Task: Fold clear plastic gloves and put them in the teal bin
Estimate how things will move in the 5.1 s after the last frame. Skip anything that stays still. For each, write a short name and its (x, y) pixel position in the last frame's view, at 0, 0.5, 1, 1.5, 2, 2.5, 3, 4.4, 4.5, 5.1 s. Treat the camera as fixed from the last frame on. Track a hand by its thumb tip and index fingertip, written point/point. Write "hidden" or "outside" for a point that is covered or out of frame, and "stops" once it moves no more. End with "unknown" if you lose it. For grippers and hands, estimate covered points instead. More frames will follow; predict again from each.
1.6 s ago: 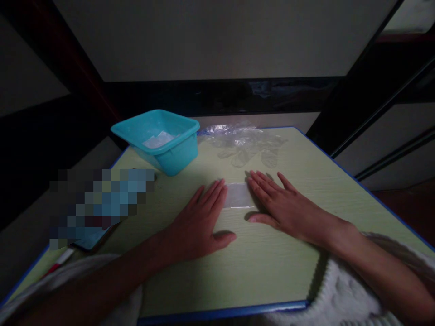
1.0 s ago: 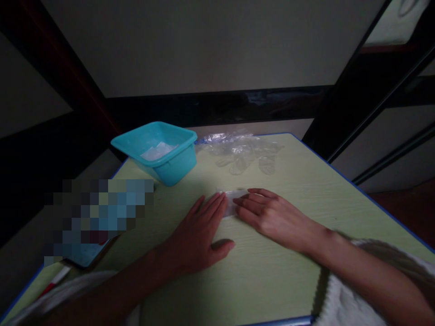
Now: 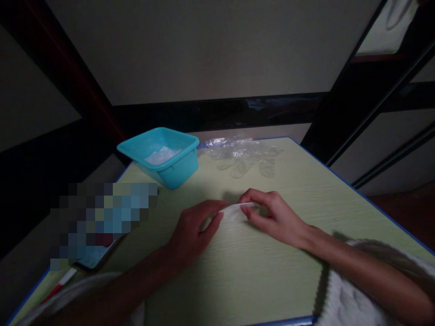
folded clear plastic glove: (232, 211) (230, 211) (228, 207) (228, 208) (230, 207) (229, 210) (228, 209) (190, 90) (184, 93) (165, 130)
left hand: (221, 213)/(228, 213) (219, 204)/(215, 211) (221, 202)/(215, 209) (222, 203)/(215, 210) (219, 208)/(217, 188) (219, 210)/(223, 206) (219, 215)/(220, 198) (194, 194)/(207, 186) (188, 192)/(201, 181) (170, 188)/(177, 169)
right hand: (243, 209)/(241, 214) (235, 214)/(236, 191) (236, 205)/(241, 187) (232, 214)/(229, 206) (233, 210)/(228, 196) (233, 214)/(226, 198) (234, 214)/(223, 197) (196, 95)/(189, 70) (189, 97)/(181, 74) (170, 130)/(159, 121)

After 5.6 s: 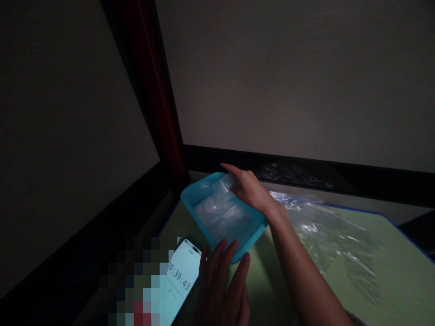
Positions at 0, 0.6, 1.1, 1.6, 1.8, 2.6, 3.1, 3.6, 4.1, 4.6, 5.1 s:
folded clear plastic glove: (223, 192) (221, 195) (222, 197) (218, 201) (218, 207) (216, 207) (216, 208) (214, 209) (212, 209) stops
right hand: (235, 188)/(220, 165) (230, 187)/(223, 190) (232, 190)/(216, 178) (226, 195)/(218, 192) (227, 202)/(214, 194) (232, 207)/(222, 200) (236, 205)/(228, 206) (217, 210)/(217, 204) (230, 206)/(219, 206) (226, 214)/(207, 207) unknown

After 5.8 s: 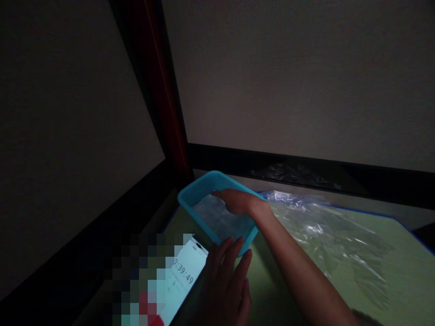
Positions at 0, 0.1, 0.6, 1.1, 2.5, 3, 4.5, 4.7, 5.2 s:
flat clear plastic glove: (341, 246) (341, 246) (341, 246) (341, 246) (341, 246) (341, 246) (342, 281) (348, 312) outside
left hand: (234, 276)/(249, 255) (234, 276)/(249, 255) (233, 275)/(249, 255) (234, 275)/(250, 254) (244, 295)/(265, 290) outside (262, 317)/(276, 317) (262, 316)/(277, 304) (262, 320)/(281, 307)
right hand: (226, 204)/(209, 200) (228, 202)/(210, 197) (226, 204)/(213, 209) (228, 196)/(212, 197) (290, 298)/(276, 300) outside outside/(303, 285) outside/(288, 303) outside

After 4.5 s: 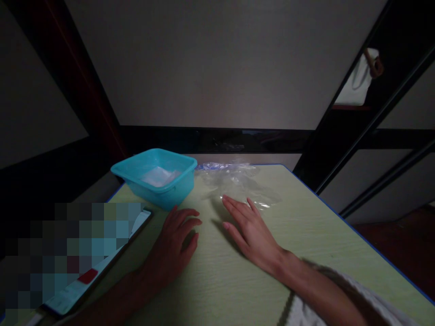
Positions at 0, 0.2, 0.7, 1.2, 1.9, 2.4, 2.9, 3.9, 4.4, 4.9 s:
flat clear plastic glove: (241, 192) (242, 205) (229, 236) (217, 259) (226, 264) (228, 261) (222, 263) (222, 265) (224, 267) (234, 275)
left hand: (193, 231)/(202, 227) (193, 232)/(202, 219) (194, 235)/(206, 221) (197, 236)/(207, 241) (203, 244)/(211, 254) (203, 246)/(208, 254) (187, 249)/(212, 243) (217, 255)/(221, 237) (221, 268)/(220, 232) (226, 291)/(235, 248)
right hand: (224, 222)/(219, 202) (214, 241)/(209, 215) (205, 303)/(188, 263) (232, 243)/(220, 237) (232, 265)/(223, 220) (254, 213)/(251, 196) (230, 238)/(218, 221) (217, 257)/(217, 220) (220, 253)/(220, 217) (231, 229)/(227, 209)

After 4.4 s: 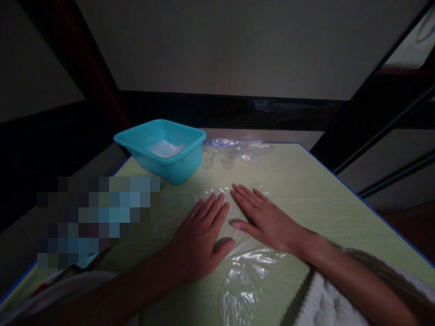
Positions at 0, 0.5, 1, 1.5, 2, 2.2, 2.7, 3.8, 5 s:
flat clear plastic glove: (232, 240) (243, 248) (244, 248) (244, 246) (244, 246) (243, 247) (243, 246) (242, 244) (243, 232)
left hand: (230, 241)/(230, 208) (236, 261)/(245, 223) (234, 263)/(247, 226) unknown
right hand: (230, 227)/(230, 193) (241, 205)/(238, 185) (242, 205)/(234, 191) (246, 204)/(234, 205) (245, 202)/(229, 197) (247, 196)/(232, 193) (230, 220)/(217, 200) (232, 215)/(225, 190) (260, 198)/(245, 194)

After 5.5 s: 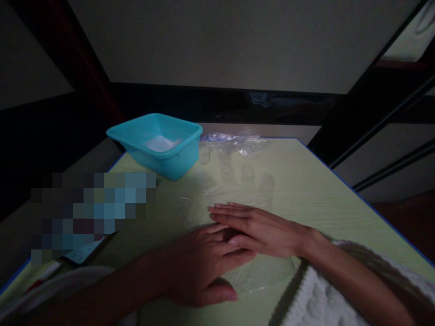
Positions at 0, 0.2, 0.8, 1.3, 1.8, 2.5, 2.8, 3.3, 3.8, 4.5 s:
flat clear plastic glove: (235, 222) (236, 221) (237, 219) (238, 228) (239, 230) (237, 227) (240, 224) (242, 221) (241, 224) (240, 220)
left hand: (237, 303)/(256, 258) (239, 300)/(258, 254) (233, 308)/(258, 263) (231, 315)/(260, 276) (226, 230)/(241, 214) (222, 235)/(231, 202) (226, 223)/(237, 206) (227, 244)/(249, 214) (233, 263)/(239, 208) (206, 208)/(208, 183)
right hand: (227, 246)/(208, 218) (229, 235)/(213, 209) (240, 199)/(241, 176) (227, 221)/(217, 210) (239, 193)/(230, 188) (241, 215)/(233, 192) (251, 224)/(235, 203) (254, 267)/(238, 213) (277, 309)/(234, 217) (255, 258)/(235, 210)

